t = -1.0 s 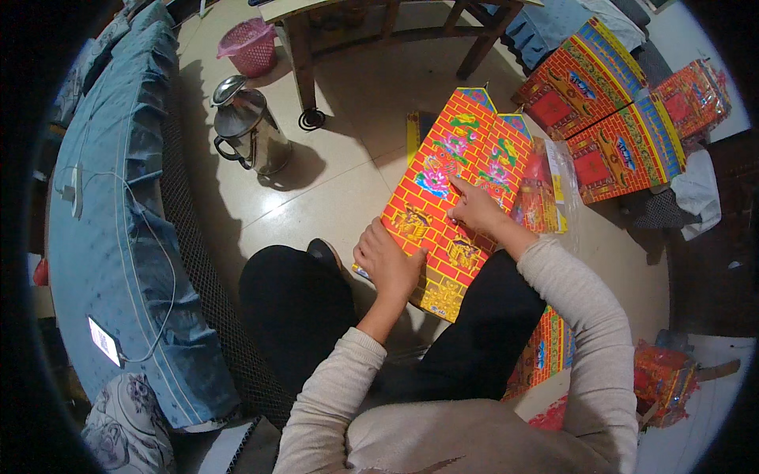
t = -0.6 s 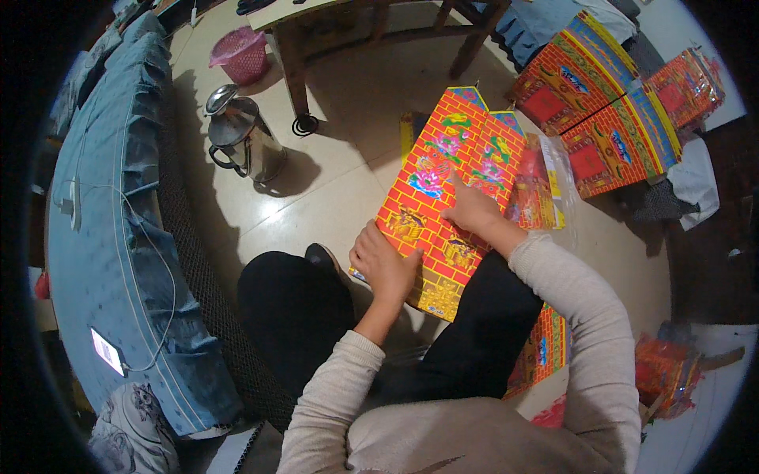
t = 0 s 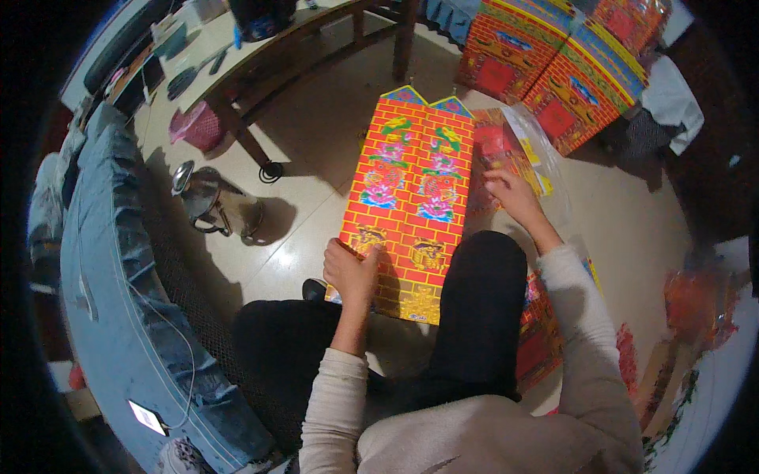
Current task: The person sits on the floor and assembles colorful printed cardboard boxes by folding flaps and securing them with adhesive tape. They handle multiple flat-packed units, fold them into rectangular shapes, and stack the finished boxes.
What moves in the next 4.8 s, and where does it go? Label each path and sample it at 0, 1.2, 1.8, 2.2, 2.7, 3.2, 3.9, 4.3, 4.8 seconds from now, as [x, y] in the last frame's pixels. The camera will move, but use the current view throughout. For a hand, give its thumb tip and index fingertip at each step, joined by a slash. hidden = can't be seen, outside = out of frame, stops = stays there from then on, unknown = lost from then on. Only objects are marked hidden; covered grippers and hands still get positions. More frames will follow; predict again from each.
red brick-patterned cardboard house box: [404, 204] [389, 184] [378, 184] [392, 197] [405, 200] [412, 198] [410, 197] [405, 191] [394, 179]
left hand: [379, 248]/[337, 237] [371, 194]/[335, 184] [364, 194]/[332, 188] [388, 199]/[339, 183] [403, 201]/[350, 180] [412, 199]/[359, 180] [409, 200]/[355, 182] [402, 185]/[352, 156] [392, 172]/[352, 147]
right hand: [490, 191]/[489, 183] [523, 315]/[518, 316] [509, 319]/[508, 322] [505, 329]/[505, 331] [490, 197]/[491, 197] [427, 164]/[432, 164] [440, 167]/[451, 163] [529, 268]/[529, 266] [512, 314]/[515, 314]

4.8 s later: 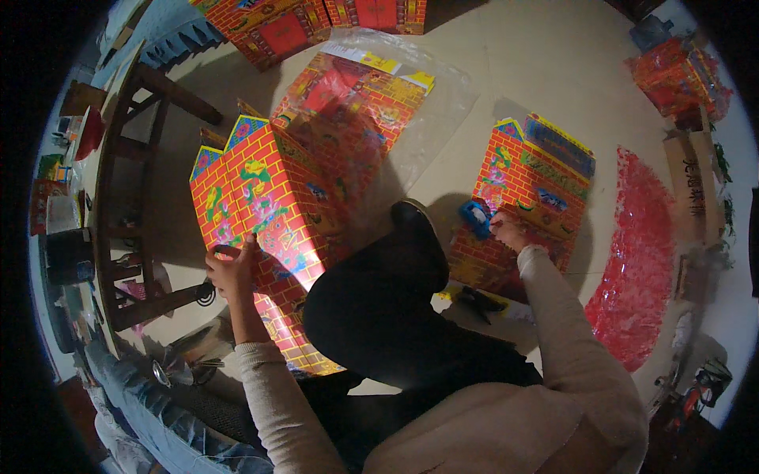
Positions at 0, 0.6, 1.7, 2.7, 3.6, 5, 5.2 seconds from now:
red brick-patterned cardboard house box: [261, 237] [258, 237] [271, 249] [289, 236] [277, 243] [248, 250] [239, 262]
right hand: [488, 227]/[492, 224] [496, 235]/[496, 238] [355, 155]/[361, 156] [243, 153]/[253, 146] [251, 149]/[264, 122] [165, 101]/[186, 80] [148, 124]/[168, 99]

